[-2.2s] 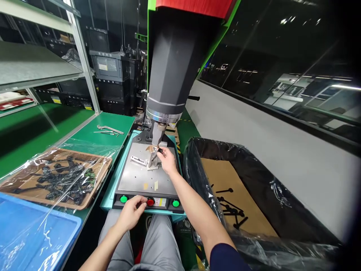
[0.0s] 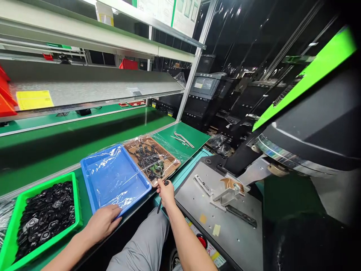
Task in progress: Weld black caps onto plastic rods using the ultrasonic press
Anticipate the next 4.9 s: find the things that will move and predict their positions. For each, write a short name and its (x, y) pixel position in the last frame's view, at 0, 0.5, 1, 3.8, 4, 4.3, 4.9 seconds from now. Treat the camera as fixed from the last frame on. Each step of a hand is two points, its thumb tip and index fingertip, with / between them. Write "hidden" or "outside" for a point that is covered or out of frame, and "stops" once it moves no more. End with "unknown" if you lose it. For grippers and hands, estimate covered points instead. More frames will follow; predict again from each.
blue plastic tray: (115, 179) (133, 167) stops
brown tray of black rods: (151, 158) (163, 150) stops
green tray of black caps: (43, 217) (43, 217) (42, 216) (92, 186) stops
clear plastic film sheet: (136, 166) (150, 157) stops
black plastic rod: (162, 197) (173, 180) (170, 209) (168, 244) (167, 228) (180, 229) (192, 232)
small black cap: hidden hidden hidden hidden (151, 199) (180, 219) (189, 224)
left hand: (121, 215)/(120, 219) (145, 197)/(143, 196) (70, 233)/(68, 224) (124, 188)/(121, 185) (156, 206)/(155, 199) (184, 227)/(187, 217) (197, 236)/(198, 222)
right hand: (158, 177)/(161, 182) (169, 164)/(173, 170) (164, 194)/(165, 196) (167, 233)/(164, 224) (168, 226)/(165, 214) (181, 231)/(181, 225) (193, 233)/(194, 230)

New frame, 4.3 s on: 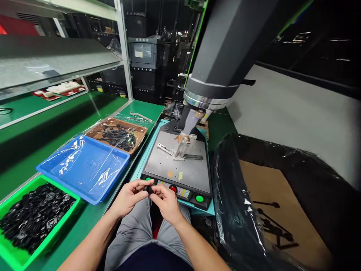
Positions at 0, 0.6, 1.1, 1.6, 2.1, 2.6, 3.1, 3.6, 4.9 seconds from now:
black plastic rod: (152, 195) (162, 191) (183, 186) (186, 146) (184, 144) stops
small black cap: (148, 188) (159, 186) (182, 173) (188, 139) stops
left hand: (149, 193)/(151, 183) (163, 192)/(163, 182) (172, 184)/(169, 169) (167, 191)/(167, 184) (162, 195)/(162, 190) (161, 197)/(162, 194) (161, 197)/(161, 192) (122, 199)/(124, 204) unknown
right hand: (151, 196)/(150, 192) (160, 192)/(160, 189) (183, 175)/(180, 170) (188, 142)/(186, 138) (186, 140)/(183, 137) (185, 137)/(184, 137) (193, 142)/(196, 140) (158, 186)/(158, 185) (125, 155)/(128, 158)

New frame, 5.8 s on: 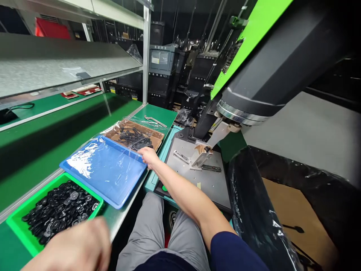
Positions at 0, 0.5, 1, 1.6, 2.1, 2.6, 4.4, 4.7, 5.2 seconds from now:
clear plastic film sheet: (120, 151) (129, 148) (152, 151) (165, 146) (173, 145) (177, 145) (172, 145) stops
right hand: (137, 151)/(139, 152) (153, 126)/(153, 127) (184, 141)/(182, 145) (202, 157)/(202, 154) (214, 146)/(214, 149) (216, 145)/(216, 149) (224, 215)/(233, 214) (219, 212)/(228, 212) (218, 214)/(227, 211)

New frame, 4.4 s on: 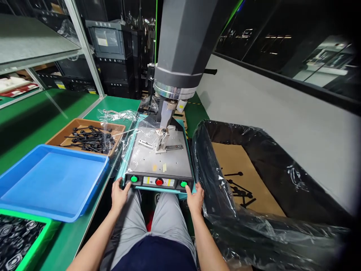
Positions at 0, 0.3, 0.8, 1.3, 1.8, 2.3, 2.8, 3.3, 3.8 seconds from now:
black plastic rod: (161, 139) (161, 139) (161, 139) (161, 139) (161, 139) (161, 139) (162, 139) (165, 156) (157, 178)
small black cap: (163, 132) (163, 132) (163, 132) (163, 132) (163, 132) (163, 132) (163, 130) (167, 151) (153, 177)
left hand: (129, 182)/(122, 178) (134, 178)/(126, 173) (133, 179)/(126, 174) (127, 172)/(122, 168) (121, 169)/(120, 168) (112, 167)/(112, 166) (114, 162)/(113, 159) (114, 167)/(114, 164) (140, 188)/(139, 181)
right hand: (187, 186)/(196, 182) (185, 185)/(192, 181) (184, 186)/(192, 181) (188, 167)/(191, 164) (173, 131)/(174, 132) (176, 133)/(176, 134) (162, 132)/(163, 129) (165, 153)/(165, 149) (150, 184)/(151, 175)

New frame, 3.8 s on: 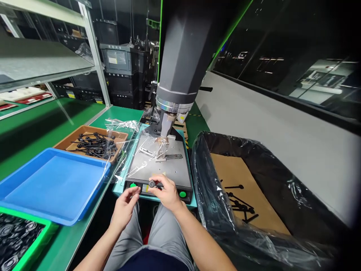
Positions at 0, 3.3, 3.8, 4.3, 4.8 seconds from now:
black plastic rod: (156, 185) (49, 170) stops
small black cap: (152, 184) (59, 158) stops
black plastic rod: hidden hidden hidden (242, 177) (156, 201)

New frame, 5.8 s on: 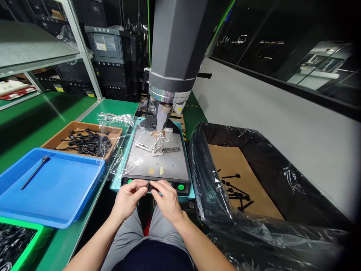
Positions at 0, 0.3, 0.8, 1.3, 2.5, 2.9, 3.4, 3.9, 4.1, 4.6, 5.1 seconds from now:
clear plastic film sheet: (125, 142) (125, 142) (125, 142) (125, 142) (125, 142) (125, 142) (126, 142) (122, 134) (122, 134) (122, 134) (126, 138)
black plastic rod: (152, 189) (153, 189) (153, 189) (153, 190) (154, 189) (169, 187) (168, 156) (158, 142) stops
small black cap: (149, 186) (150, 185) (150, 186) (150, 188) (152, 187) (166, 173) (165, 151) (161, 135) stops
left hand: (147, 188)/(148, 185) (148, 187)/(147, 185) (148, 188)/(147, 186) (149, 191)/(150, 186) (150, 191)/(152, 186) (149, 177)/(149, 174) (144, 156)/(146, 155) (140, 140)/(141, 137) (140, 138)/(141, 135) (141, 139)/(142, 137) (147, 147)/(147, 146)
right hand: (155, 189)/(148, 182) (156, 189)/(151, 186) (155, 190)/(151, 187) (154, 192)/(151, 190) (151, 190)/(152, 187) (166, 173)/(163, 169) (165, 154)/(166, 152) (160, 135)/(161, 132) (156, 133)/(158, 131) (159, 133)/(158, 131) (180, 130)/(171, 135)

